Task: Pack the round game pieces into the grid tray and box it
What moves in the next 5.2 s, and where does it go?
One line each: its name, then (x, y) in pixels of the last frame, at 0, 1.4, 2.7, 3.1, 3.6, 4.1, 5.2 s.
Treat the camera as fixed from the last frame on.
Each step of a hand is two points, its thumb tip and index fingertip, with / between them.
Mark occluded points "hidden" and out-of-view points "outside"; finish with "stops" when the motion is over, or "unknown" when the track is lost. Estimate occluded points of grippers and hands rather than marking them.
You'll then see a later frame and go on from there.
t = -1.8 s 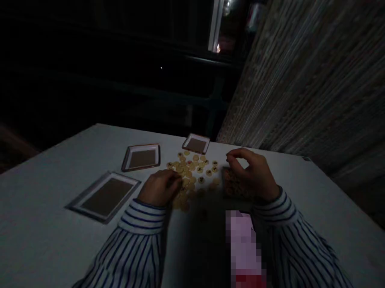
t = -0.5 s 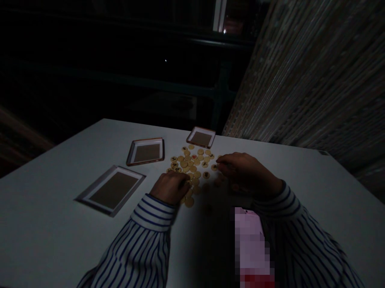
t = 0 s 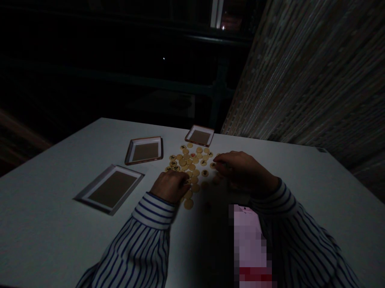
round wooden game piece with dark character: hidden (191, 174) (200, 177) (210, 171) (232, 166) hidden hidden
left hand: (188, 185)/(189, 179) (193, 177)/(191, 170) (202, 181)/(199, 173) (211, 175)/(208, 166) (233, 170)/(231, 162) (232, 177)/(231, 170) (231, 178)/(229, 171)
right hand: (218, 166)/(214, 163) (223, 163)/(218, 157) (242, 164)/(236, 157) (247, 161)/(240, 155) (251, 159)/(245, 158) (241, 166)/(239, 168) (242, 170)/(236, 169)

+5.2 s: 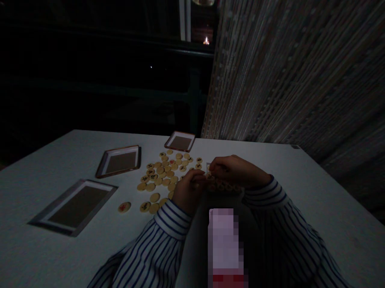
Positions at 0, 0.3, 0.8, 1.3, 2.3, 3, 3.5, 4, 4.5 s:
right hand: (214, 173)/(211, 173) (215, 173)/(208, 171) (213, 176)/(203, 171) (211, 177)/(204, 172) (215, 178)/(214, 173) (214, 185)/(218, 185) stops

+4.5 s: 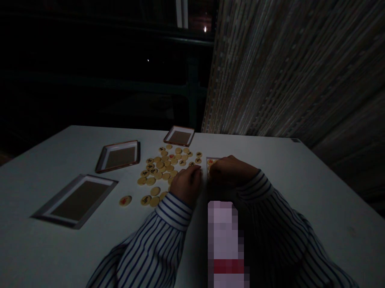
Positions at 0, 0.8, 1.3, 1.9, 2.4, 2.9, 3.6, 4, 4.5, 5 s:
round wooden game piece with red character: hidden (195, 179) hidden hidden (180, 177) (177, 173) (175, 176) (174, 177) (177, 175) hidden
left hand: (199, 173)/(200, 168) (156, 162)/(155, 159) (160, 172)/(162, 167) (167, 176)/(169, 170) (165, 175)/(169, 170) (171, 179)/(172, 170) (176, 182)/(176, 173) (176, 182)/(176, 173) (174, 182)/(174, 172) (149, 170)/(149, 163)
right hand: (215, 178)/(215, 179) (207, 169)/(208, 173) (184, 189)/(186, 188) (183, 190)/(184, 190) (182, 182)/(182, 181) (181, 176)/(181, 172) (177, 175)/(177, 176) (179, 174)/(178, 173) (181, 174)/(179, 171) (186, 184)/(181, 183)

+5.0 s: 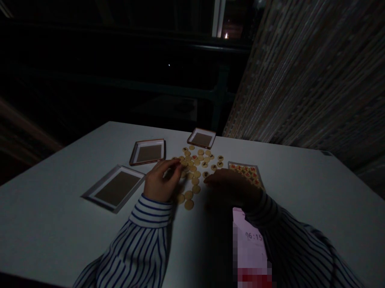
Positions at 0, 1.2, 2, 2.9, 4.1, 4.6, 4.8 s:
round wooden game piece with dark character: (189, 205) (189, 205) (190, 206) (189, 204) (187, 193) (190, 196) (194, 193)
left hand: (181, 167)/(180, 161) (177, 199)/(180, 189) (189, 209)/(186, 203) (190, 208)/(190, 198) (184, 192)/(187, 187) (190, 195)/(190, 192) (182, 192)/(182, 189)
right hand: (211, 185)/(206, 183) (210, 186)/(212, 187) (209, 186)/(211, 185) (210, 187)/(209, 183) (195, 199)/(192, 190) (192, 204)/(189, 193) (196, 198)/(193, 190)

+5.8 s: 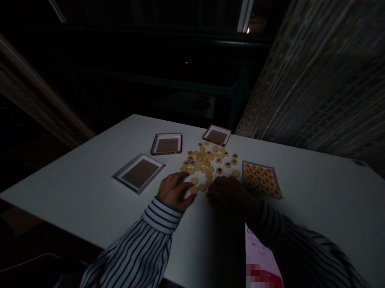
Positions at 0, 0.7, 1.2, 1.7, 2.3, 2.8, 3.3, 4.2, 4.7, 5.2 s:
round wooden game piece with dark character: (194, 190) (194, 190) (192, 183) (187, 175) (188, 176) (191, 177) (192, 180) (221, 182) (237, 169) (255, 160)
left hand: (193, 194)/(192, 185) (194, 194)/(194, 185) (192, 187)/(193, 178) (187, 177)/(188, 172) (185, 176)/(187, 170) (186, 177)/(186, 172) (190, 181)/(188, 175) (204, 178)/(201, 171) (218, 166)/(215, 160) (233, 157)/(234, 153)
right hand: (211, 197)/(213, 195) (210, 195)/(210, 188) (208, 195)/(210, 187) (208, 193)/(210, 186) (208, 194)/(210, 186) (208, 194)/(210, 186) (209, 193)/(210, 186) (224, 179)/(223, 171) (236, 169)/(233, 163) (247, 162)/(242, 156)

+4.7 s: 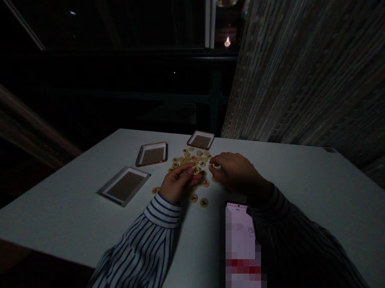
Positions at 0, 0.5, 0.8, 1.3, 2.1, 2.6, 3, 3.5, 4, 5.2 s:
round wooden game piece with dark character: (196, 170) (211, 161) (217, 160) (221, 165) (230, 165) (231, 172) hidden hidden hidden hidden
left hand: (195, 170)/(195, 164) (210, 160)/(211, 155) (217, 159)/(216, 155) (220, 165)/(219, 161) (221, 171)/(220, 167) (228, 180)/(228, 173) (233, 182)/(235, 181) (230, 181)/(232, 179) (230, 182)/(232, 180) (217, 173)/(218, 166)
right hand: (211, 170)/(210, 164) (221, 162)/(218, 157) (225, 162)/(220, 156) (223, 168)/(218, 161) (232, 169)/(227, 163) (235, 175)/(234, 173) (232, 177)/(233, 174) (233, 175)/(233, 174) (233, 174)/(233, 177) (238, 169)/(233, 170)

